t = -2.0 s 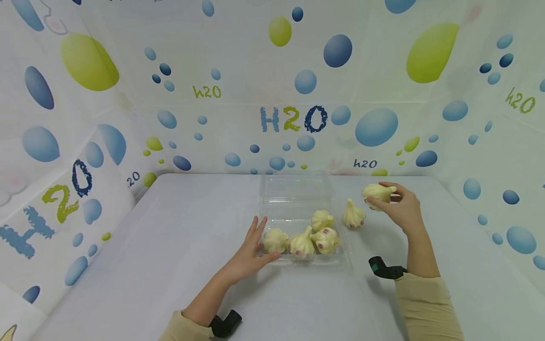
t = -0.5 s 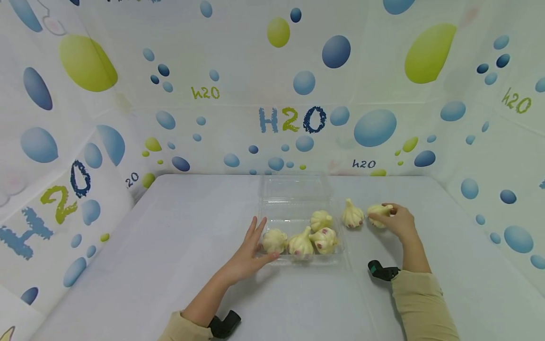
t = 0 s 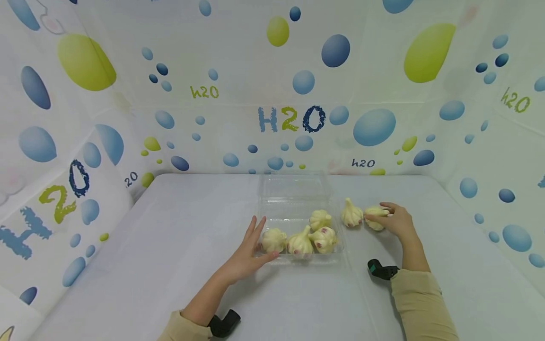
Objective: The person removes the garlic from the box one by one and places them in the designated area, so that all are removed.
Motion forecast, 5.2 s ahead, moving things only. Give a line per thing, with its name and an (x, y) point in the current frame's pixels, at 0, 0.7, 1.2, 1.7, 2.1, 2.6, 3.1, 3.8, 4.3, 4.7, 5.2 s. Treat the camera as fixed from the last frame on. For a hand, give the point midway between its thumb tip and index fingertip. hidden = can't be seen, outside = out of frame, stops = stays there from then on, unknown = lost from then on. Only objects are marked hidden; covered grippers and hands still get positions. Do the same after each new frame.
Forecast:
white garlic bulb: (320, 220) (320, 220) (320, 220) (320, 220) (320, 220) (320, 220) (317, 219) (309, 219) (306, 220) (308, 216) (313, 206)
right hand: (367, 209) (375, 191) (362, 186) (339, 192) (322, 200) (309, 207) (305, 212) (305, 217) (304, 219) (302, 215) (308, 205)

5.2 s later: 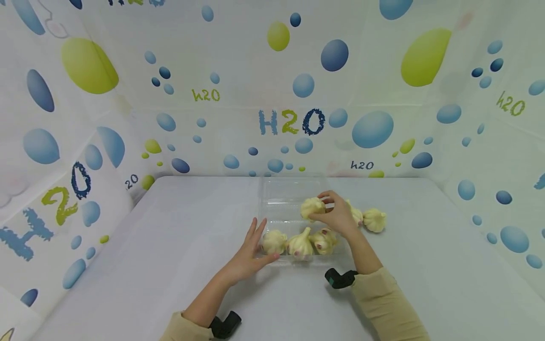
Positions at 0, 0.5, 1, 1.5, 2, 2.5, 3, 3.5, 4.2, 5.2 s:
white garlic bulb: (313, 208) (321, 204) (330, 200) (346, 198) (359, 197) (375, 196) (391, 197) (399, 202) (398, 212) (397, 222)
right hand: (307, 207) (316, 201) (325, 198) (342, 195) (356, 195) (372, 193) (390, 194) (398, 199) (396, 208) (392, 213)

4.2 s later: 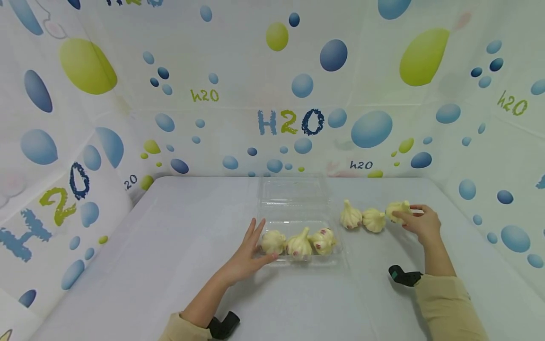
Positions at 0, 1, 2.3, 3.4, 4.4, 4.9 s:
right hand: (396, 209) (391, 213) (370, 188) (318, 192) (270, 213) (261, 223)

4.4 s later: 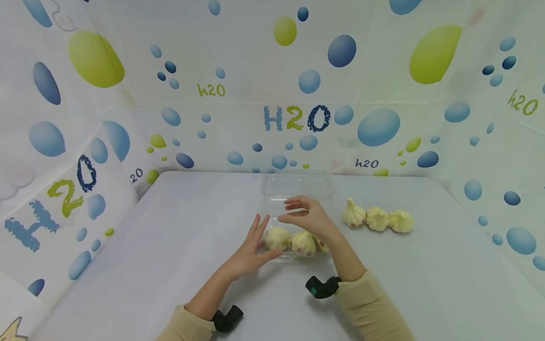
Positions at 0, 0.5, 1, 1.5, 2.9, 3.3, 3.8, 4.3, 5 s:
white garlic bulb: (278, 239) (278, 239) (278, 239) (275, 238) (317, 214) (333, 213) (351, 211) (365, 212) (369, 222)
right hand: (275, 209) (265, 219) (262, 229) (264, 236) (304, 208) (320, 207) (340, 204) (356, 204) (358, 214)

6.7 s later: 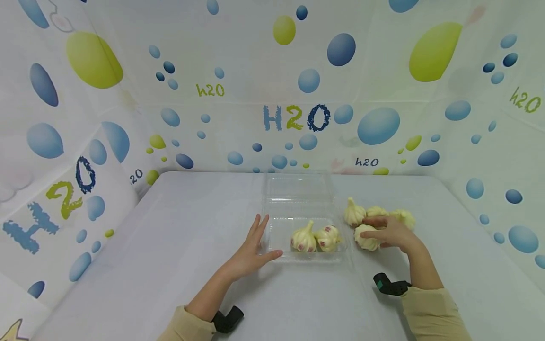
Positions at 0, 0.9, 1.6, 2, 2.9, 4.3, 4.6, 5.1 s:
right hand: (355, 227) (364, 208) (345, 205) (324, 206) (298, 215) (287, 241) (287, 238) (287, 229)

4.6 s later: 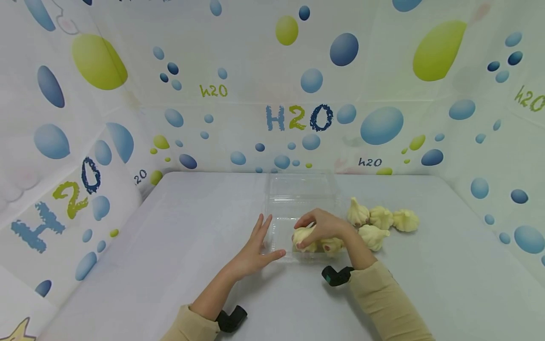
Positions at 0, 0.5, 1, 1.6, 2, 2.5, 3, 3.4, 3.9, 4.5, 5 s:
garlic bulb with purple spots: (305, 239) (305, 232) (308, 226) (318, 225) (326, 223) (340, 220) (357, 218) (372, 219) (394, 224) (411, 227) (406, 230)
right hand: (290, 238) (290, 229) (292, 223) (302, 220) (311, 218) (326, 216) (342, 213) (357, 214) (378, 216) (396, 219) (394, 222)

